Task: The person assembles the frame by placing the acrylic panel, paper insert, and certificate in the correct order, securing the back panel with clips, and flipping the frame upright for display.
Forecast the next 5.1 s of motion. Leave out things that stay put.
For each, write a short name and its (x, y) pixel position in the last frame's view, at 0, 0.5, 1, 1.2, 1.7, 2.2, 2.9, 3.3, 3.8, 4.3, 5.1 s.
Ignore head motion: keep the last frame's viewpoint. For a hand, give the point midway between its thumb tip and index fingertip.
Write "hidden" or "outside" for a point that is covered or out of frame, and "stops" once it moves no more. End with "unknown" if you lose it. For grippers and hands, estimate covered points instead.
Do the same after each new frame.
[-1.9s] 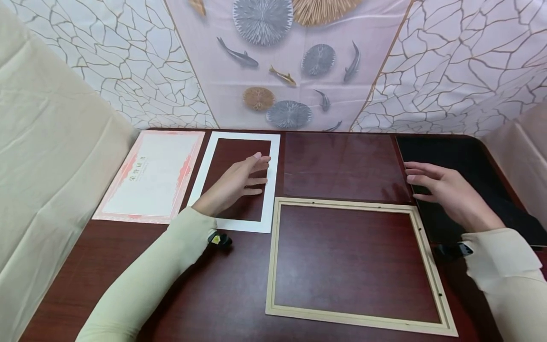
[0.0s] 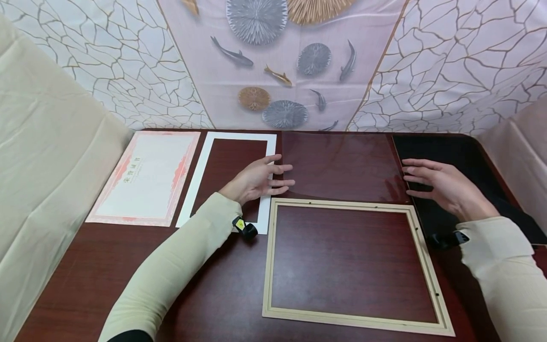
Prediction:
clear acrylic panel: (340, 165) (340, 165) (341, 166) (343, 168) (348, 182) (354, 202) (355, 239) (350, 254) stops
left hand: (287, 162) (286, 167) (284, 170) (284, 171) (284, 181) (287, 191) (282, 223) (278, 239) stops
right hand: (408, 163) (411, 163) (408, 163) (413, 165) (419, 169) (423, 189) (430, 227) (427, 241) stops

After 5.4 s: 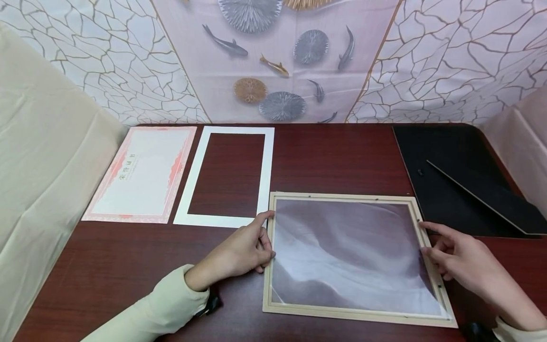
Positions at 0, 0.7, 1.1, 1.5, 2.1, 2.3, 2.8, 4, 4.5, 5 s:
left hand: (282, 232) (280, 230) (285, 227) (284, 225) (263, 218) (255, 205) (248, 187) (255, 186) (262, 186) (266, 192)

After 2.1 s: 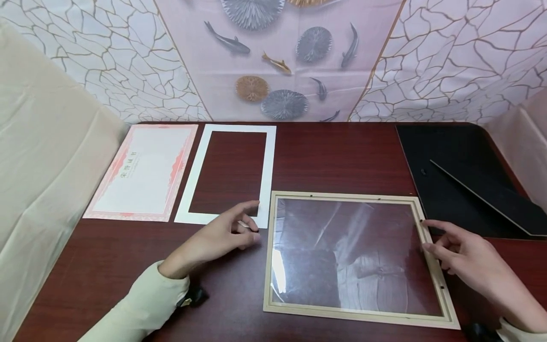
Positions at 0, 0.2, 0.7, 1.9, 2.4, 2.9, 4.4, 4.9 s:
white paper mat insert: (232, 172) (232, 172) (232, 172) (232, 172) (236, 170) (234, 173) (304, 202) (341, 239)
left hand: (265, 218) (257, 204) (250, 186) (256, 185) (263, 185) (268, 191) (288, 259) (307, 291)
right hand: (427, 231) (428, 230) (429, 229) (427, 227) (428, 228) (427, 229) (430, 226) (435, 222)

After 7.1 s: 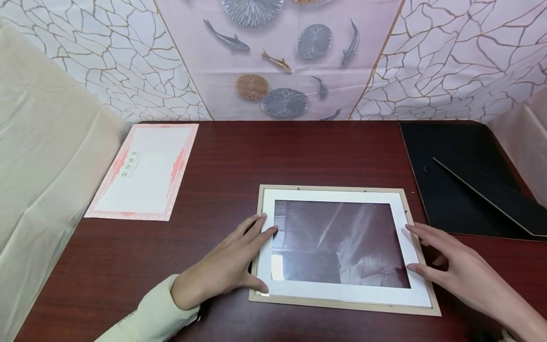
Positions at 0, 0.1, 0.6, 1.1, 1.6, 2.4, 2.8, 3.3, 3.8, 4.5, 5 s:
wooden picture frame: (338, 243) (333, 238) (320, 209) (317, 188) (319, 172) stops
clear acrylic panel: (338, 243) (333, 238) (320, 209) (317, 188) (319, 172) stops
white paper mat insert: (338, 242) (333, 238) (320, 209) (317, 188) (320, 172) stops
left hand: (279, 257) (274, 251) (265, 218) (269, 192) (273, 178) (215, 184) (163, 183) (142, 192) (139, 194) stops
right hand: (410, 246) (406, 244) (392, 237) (382, 219) (379, 197) stops

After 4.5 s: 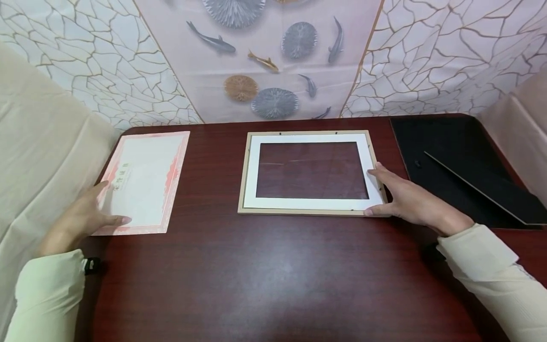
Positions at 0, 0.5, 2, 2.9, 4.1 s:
pink-bordered certificate: (142, 181) (142, 180) (171, 146) (292, 131) (313, 166)
left hand: (125, 199) (128, 198) (135, 175) (239, 146) (260, 167)

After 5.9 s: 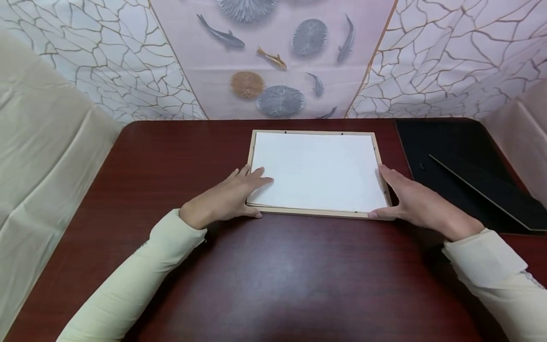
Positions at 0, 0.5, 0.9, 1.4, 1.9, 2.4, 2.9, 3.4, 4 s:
wooden picture frame: (316, 171) (314, 175) (310, 177) (309, 178) (310, 181) (309, 186) (310, 185) (310, 174) (311, 174)
pink-bordered certificate: (316, 171) (314, 175) (310, 177) (309, 178) (310, 181) (309, 186) (310, 185) (310, 174) (311, 174)
left hand: (273, 198) (259, 183) (252, 170) (264, 195) (266, 195) (265, 171) (268, 178) (278, 160) (273, 178)
right hand: (377, 189) (375, 202) (369, 210) (371, 172) (371, 173) (363, 181) (359, 182) (356, 188) (372, 183)

